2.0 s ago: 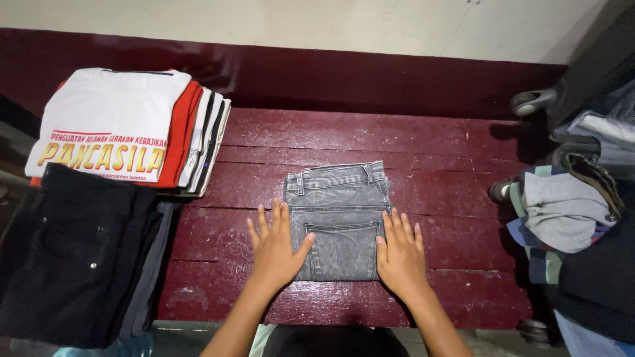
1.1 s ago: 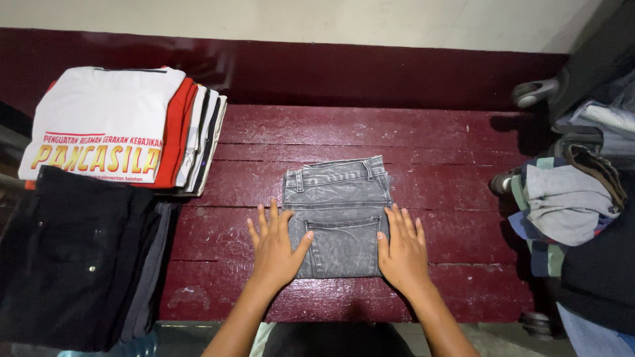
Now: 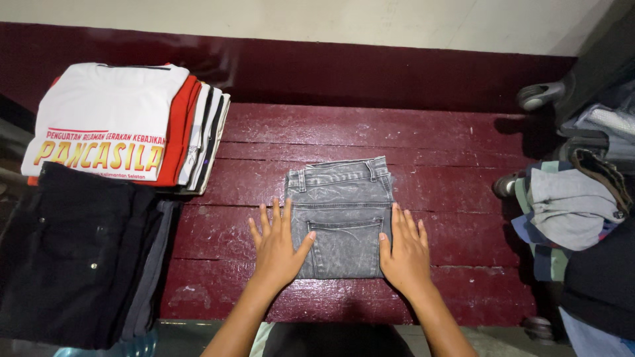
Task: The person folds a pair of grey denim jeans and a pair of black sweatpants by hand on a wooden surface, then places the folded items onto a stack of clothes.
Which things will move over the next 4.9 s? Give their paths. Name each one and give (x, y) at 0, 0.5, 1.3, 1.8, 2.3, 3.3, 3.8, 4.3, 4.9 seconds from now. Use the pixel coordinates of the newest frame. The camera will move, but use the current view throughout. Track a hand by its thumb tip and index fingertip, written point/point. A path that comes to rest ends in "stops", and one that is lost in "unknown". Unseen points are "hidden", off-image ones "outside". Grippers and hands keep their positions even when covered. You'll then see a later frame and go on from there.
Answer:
grey denim jeans: (339, 220) (339, 220) (339, 220) (339, 220) (339, 220) (339, 220) (339, 220) (339, 220) (361, 225)
left hand: (314, 233)/(287, 199) (313, 235)/(291, 211) (314, 233)/(287, 199) (312, 237)/(296, 205) (313, 234)/(288, 201) (374, 225)/(366, 196) (417, 191)/(412, 167) (324, 217)/(303, 210) (317, 237)/(297, 224)
right hand: (383, 235)/(396, 206) (382, 235)/(396, 208) (383, 235)/(397, 206) (383, 236)/(392, 207) (384, 235)/(399, 207) (401, 254)/(408, 222) (427, 285)/(429, 253) (453, 271)/(451, 250) (399, 231)/(409, 216)

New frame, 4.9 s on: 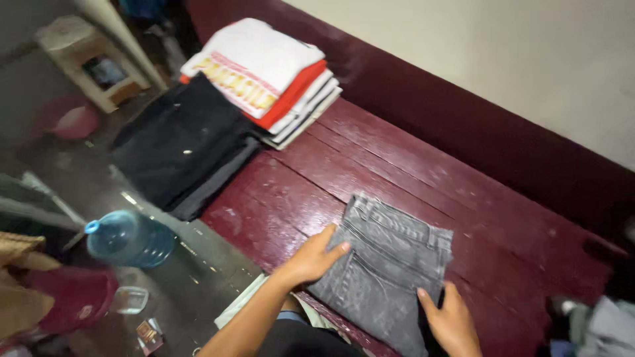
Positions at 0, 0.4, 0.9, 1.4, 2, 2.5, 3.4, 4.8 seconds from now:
grey denim jeans: (384, 271) (313, 218) (201, 139) (186, 139) (182, 132) stops
left hand: (347, 242)/(335, 223) (240, 187)/(242, 176) (123, 82)/(117, 86) (139, 96)/(135, 102) (176, 110)/(169, 83) (149, 138)/(144, 124) (505, 324)/(542, 295) (364, 237)/(371, 229)
right hand: (421, 291)/(438, 285) (342, 234)/(347, 221) (218, 156)/(234, 149) (204, 157)/(219, 155) (189, 141)/(183, 117) (226, 270)/(216, 245) outside outside

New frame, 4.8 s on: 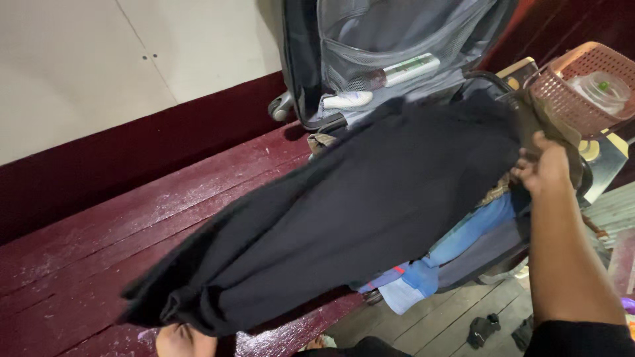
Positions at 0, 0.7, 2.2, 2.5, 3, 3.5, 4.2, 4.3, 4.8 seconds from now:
black sweatpants: (352, 208) (369, 206) outside (124, 356) (135, 354) (140, 304) outside outside (162, 175)
left hand: (191, 308)/(192, 293) (185, 278)/(178, 258) outside (43, 339)/(3, 322) (77, 323)/(6, 266) outside outside outside outside
right hand: (544, 132)/(535, 131) (467, 84)/(494, 36) (5, 300)/(5, 278) (73, 317)/outside (98, 305)/(20, 264) (167, 330)/(172, 265) (225, 299)/(227, 289) (233, 294)/(227, 277) (294, 164)/(290, 143)

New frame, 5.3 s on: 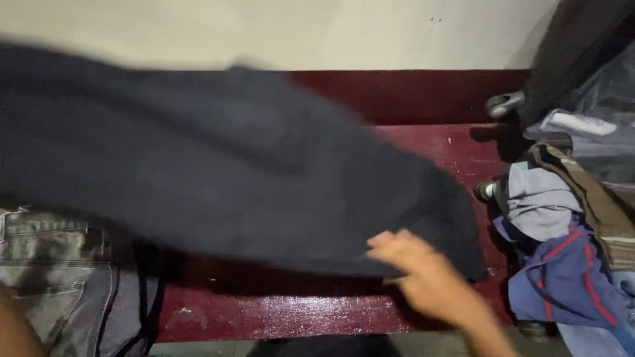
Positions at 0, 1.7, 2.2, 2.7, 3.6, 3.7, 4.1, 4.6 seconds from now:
black sweatpants: (248, 174) (251, 240) (261, 239) (255, 239) (255, 239) (255, 239) (255, 239) (254, 231)
right hand: (408, 284)/(378, 255) (473, 237)/(480, 214) (490, 225)/(485, 209) (436, 227)/(447, 206) (353, 251)/(348, 220) (387, 242)/(386, 213) (456, 225)/(462, 201) (451, 219)/(460, 195)

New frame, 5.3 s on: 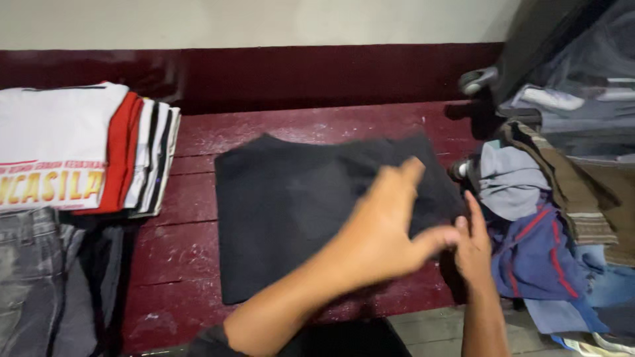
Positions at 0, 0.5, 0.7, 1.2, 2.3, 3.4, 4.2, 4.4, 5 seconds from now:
black sweatpants: (322, 208) (349, 217) (346, 219) (368, 231) (330, 236) stops
left hand: (442, 233)/(415, 178) (305, 195)/(294, 168) (286, 203)/(273, 176) (337, 249)/(332, 233) (290, 246)/(281, 209) (307, 215)/(309, 186) stops
right hand: (459, 219)/(466, 195) (420, 229)/(427, 203) (387, 250)/(383, 219) (372, 211)/(378, 184) (401, 230)/(408, 199) (415, 203)/(424, 181) (397, 193)/(395, 193) (407, 187)/(404, 190) (366, 220)/(366, 214)

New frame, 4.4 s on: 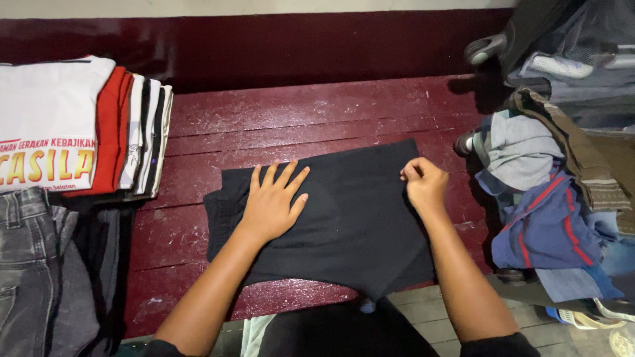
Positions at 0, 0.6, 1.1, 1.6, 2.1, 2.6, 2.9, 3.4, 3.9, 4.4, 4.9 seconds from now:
black sweatpants: (327, 220) (327, 220) (327, 220) (327, 220) (327, 220) (327, 220) (327, 220) (327, 220) (337, 236) (376, 137) (338, 207)
left hand: (305, 198)/(305, 168) (304, 200)/(304, 170) (303, 199)/(303, 170) (305, 201)/(305, 171) (307, 202)/(307, 174) (307, 204)/(308, 174) (308, 201)/(308, 172) (272, 191)/(261, 165) (260, 232)/(245, 202) (222, 189)/(221, 158) (244, 282)/(251, 258)
right hand: (407, 165)/(404, 170) (366, 202)/(366, 195) (351, 225)/(351, 224) (348, 232)/(347, 229) (392, 203)/(387, 208) (345, 261)/(331, 233) (378, 193)/(384, 156) (390, 185)/(394, 155) (401, 180)/(416, 146) (487, 131)/(516, 97) (464, 234)/(449, 224)

